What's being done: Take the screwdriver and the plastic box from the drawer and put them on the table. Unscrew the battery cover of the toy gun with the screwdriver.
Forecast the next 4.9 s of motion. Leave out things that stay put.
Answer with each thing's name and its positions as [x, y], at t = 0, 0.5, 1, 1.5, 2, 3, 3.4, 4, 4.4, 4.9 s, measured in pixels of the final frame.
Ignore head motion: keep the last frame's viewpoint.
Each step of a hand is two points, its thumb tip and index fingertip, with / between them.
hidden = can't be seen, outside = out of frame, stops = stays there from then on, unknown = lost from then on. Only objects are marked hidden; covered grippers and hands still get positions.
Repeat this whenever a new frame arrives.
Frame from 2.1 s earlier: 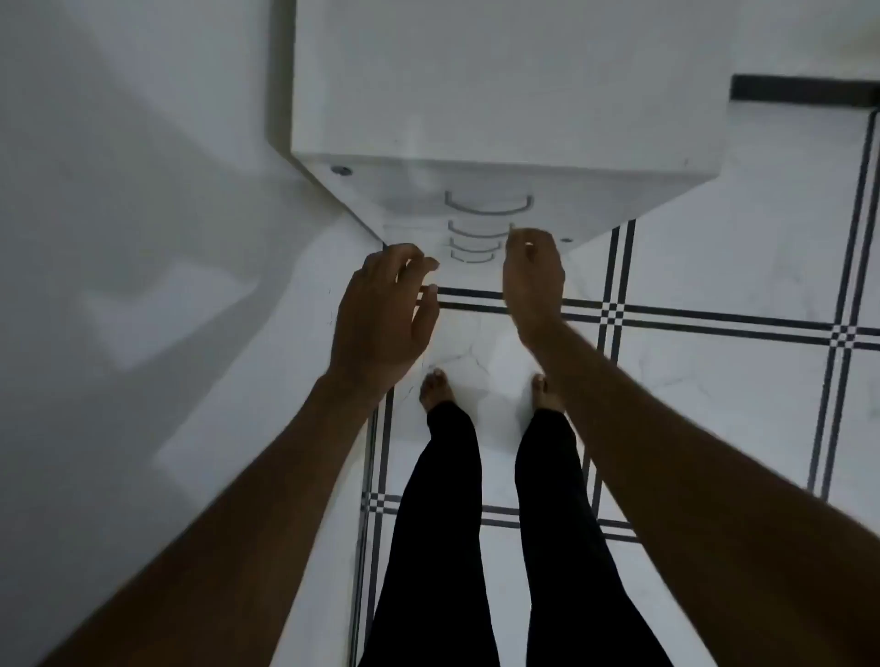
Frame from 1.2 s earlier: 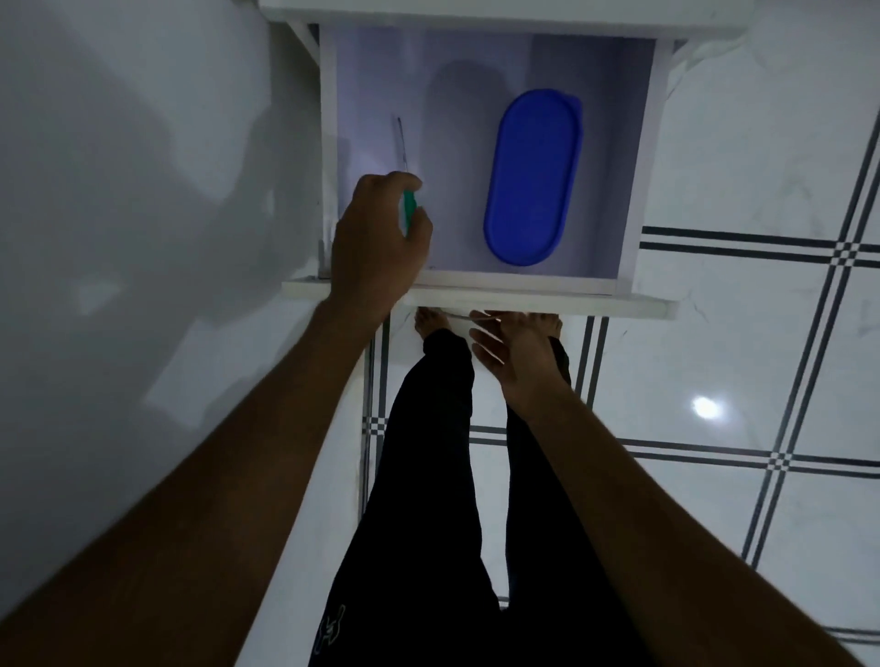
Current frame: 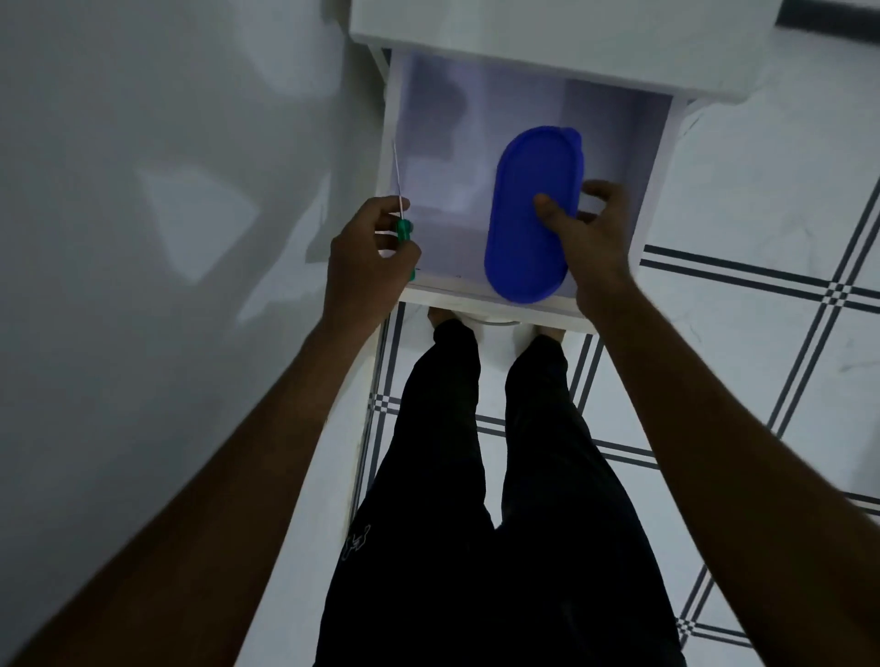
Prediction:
white top drawer with metal handle: [509, 199] [515, 199] [517, 163] [538, 84] [539, 66] hidden hidden hidden hidden hidden
green-handled screwdriver: [403, 224] [395, 263] [408, 241] [403, 200] [474, 185] outside outside outside outside outside
plastic box with blue lid: [533, 215] [491, 401] [488, 309] [512, 200] [606, 194] outside outside outside outside outside
left hand: [410, 241]/[401, 202] [399, 286]/[396, 245] [412, 257]/[404, 220] [413, 218]/[401, 184] [478, 219]/[476, 167] outside outside outside outside outside
right hand: [538, 199]/[575, 188] [479, 379]/[523, 328] [484, 289]/[555, 243] [505, 180]/[595, 102] [626, 170]/[665, 135] outside outside outside outside outside

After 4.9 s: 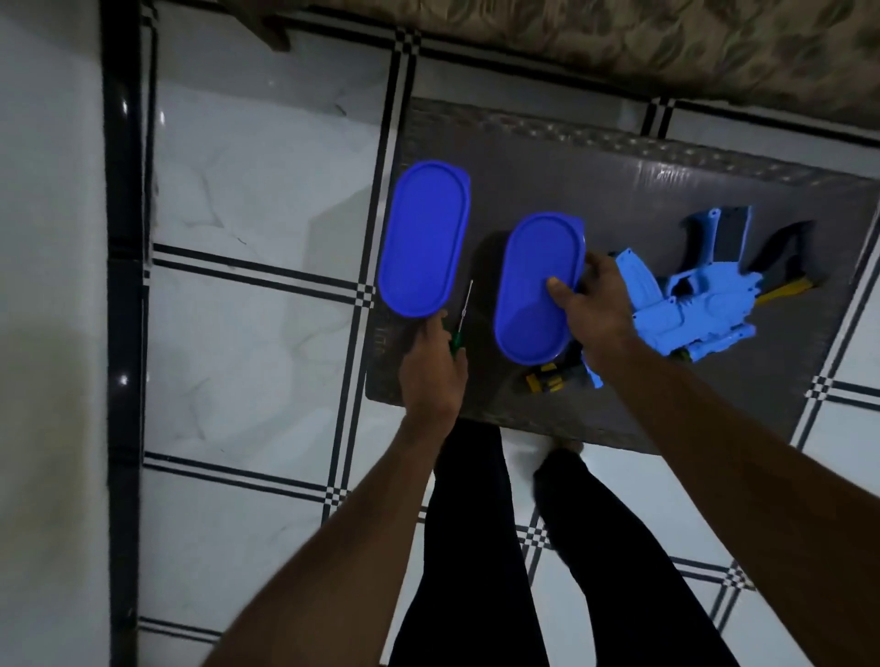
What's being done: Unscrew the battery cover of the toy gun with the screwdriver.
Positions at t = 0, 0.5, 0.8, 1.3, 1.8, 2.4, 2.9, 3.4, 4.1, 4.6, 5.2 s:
plastic box with blue lid: [424, 238] [424, 238] [424, 238] [424, 238] [424, 238] [424, 238] [424, 238] [424, 238] [424, 238] [441, 245] [416, 325]
blue toy gun: [690, 305] [690, 305] [690, 305] [690, 305] [690, 305] [690, 305] [690, 305] [690, 305] [651, 335] [731, 277] [672, 315]
left hand: [464, 353]/[442, 315] [542, 487]/[537, 474] [790, 643]/[774, 621] [837, 639]/[799, 594] outside outside outside [667, 338]/[642, 365] [650, 316]/[631, 357] [710, 265]/[691, 312] [669, 309]/[662, 363]
right hand: [551, 280]/[577, 260] [715, 358]/[693, 325] outside outside outside outside [778, 351]/[692, 371] [593, 309]/[554, 363] [575, 325]/[544, 368] [516, 233]/[481, 255] [450, 306]/[417, 328]

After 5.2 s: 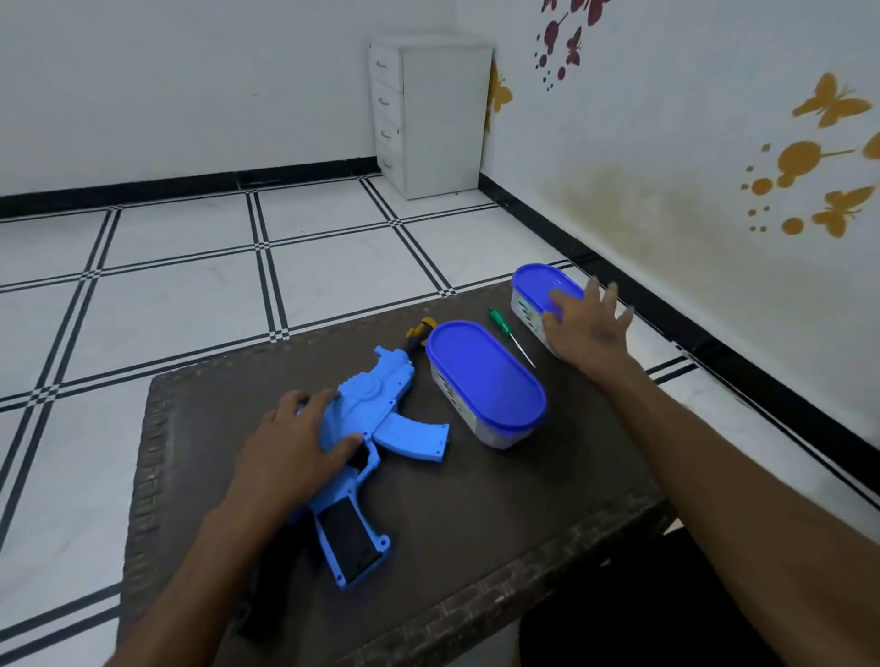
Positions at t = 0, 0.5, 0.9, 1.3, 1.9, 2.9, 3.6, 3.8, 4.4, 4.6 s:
green-handled screwdriver: [510, 336] [510, 336] [510, 336] [480, 342] [420, 354] [384, 500] [362, 502] [365, 521] [367, 533] [369, 522]
plastic box with blue lid: [484, 382] [527, 423] [609, 453] [595, 452] stops
blue toy gun: [362, 419] [361, 426] [365, 433] [351, 431] [342, 432] [335, 442] stops
left hand: [360, 435]/[335, 391] [366, 438]/[336, 394] [372, 442]/[331, 411] [356, 446]/[313, 417] [357, 455]/[304, 405] [362, 541]/[302, 441] [361, 539]/[306, 447] [362, 529]/[307, 457] [353, 535]/[303, 455] [360, 527]/[307, 457]
right hand: [547, 313]/[551, 293] [496, 428]/[524, 374] [547, 422]/[592, 379] [474, 345]/[488, 321] [421, 373]/[410, 327] [366, 518]/[359, 478] [327, 520]/[312, 494] [356, 510]/[321, 483] [340, 543]/[330, 511] [362, 505]/[330, 465]

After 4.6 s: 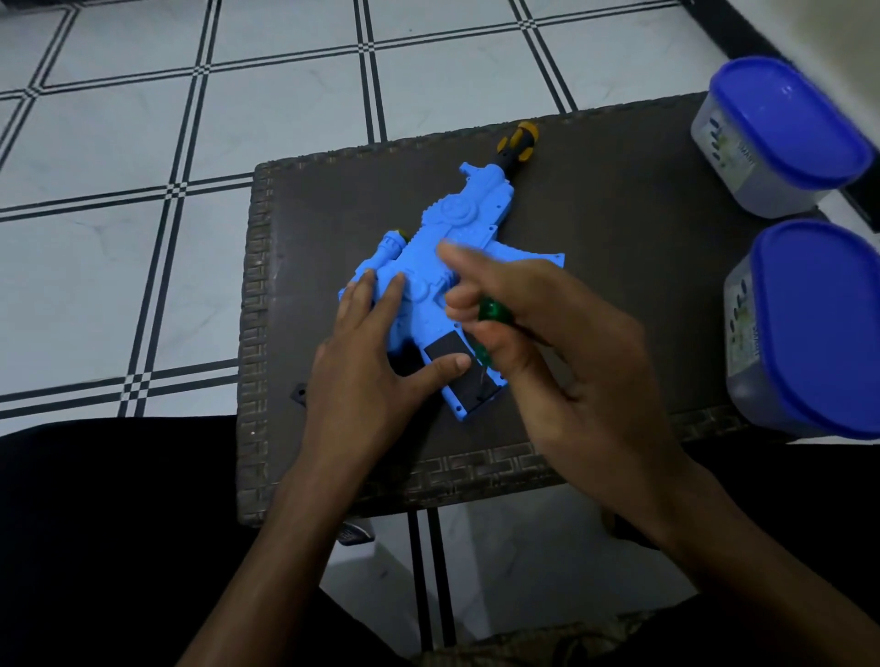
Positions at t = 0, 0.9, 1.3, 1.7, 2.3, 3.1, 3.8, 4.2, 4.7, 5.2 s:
right hand: [482, 323]/[451, 265] [489, 318]/[449, 280] [479, 327]/[449, 281] [485, 320]/[464, 269] [477, 337]/[449, 303] [499, 335]/[446, 299] [480, 341]/[468, 275] [481, 333]/[474, 271] [486, 336]/[467, 291] [479, 334]/[465, 288]

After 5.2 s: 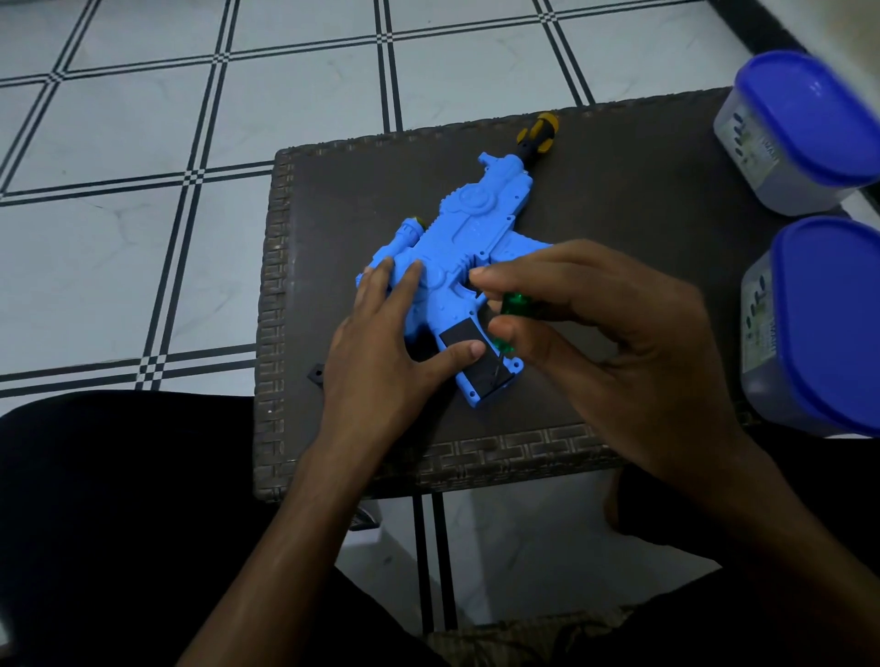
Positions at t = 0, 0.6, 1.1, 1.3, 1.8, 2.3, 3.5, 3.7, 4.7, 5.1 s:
right hand: [499, 316]/[486, 270] [504, 316]/[490, 274] [508, 321]/[487, 272] [475, 346]/[465, 311] [486, 334]/[469, 291] [505, 325]/[493, 281] [498, 340]/[475, 311] [487, 334]/[482, 309] [510, 329]/[480, 300] [511, 323]/[482, 289]

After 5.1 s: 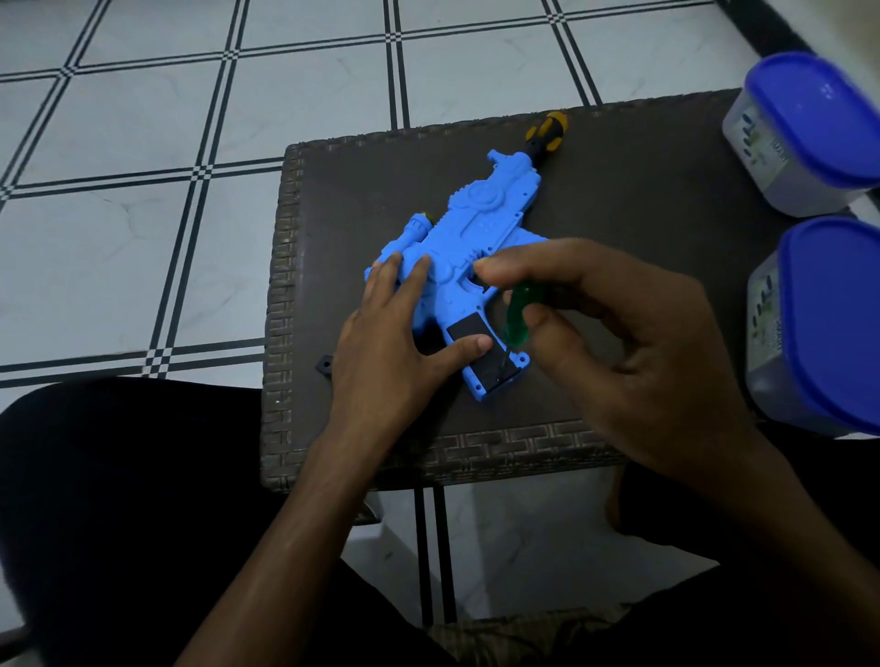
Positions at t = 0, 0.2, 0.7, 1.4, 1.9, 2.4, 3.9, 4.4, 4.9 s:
green-handled screwdriver: [517, 323] [512, 317] [513, 320] [516, 325] [516, 327] [515, 323] [510, 327] [548, 306] [656, 234]
right hand: [520, 314]/[492, 280] [499, 320]/[486, 278] [509, 314]/[497, 256] [521, 302]/[511, 249] [522, 308]/[504, 269] [515, 310]/[486, 264] [519, 308]/[491, 269] [558, 285]/[536, 246] [637, 240]/[634, 209]

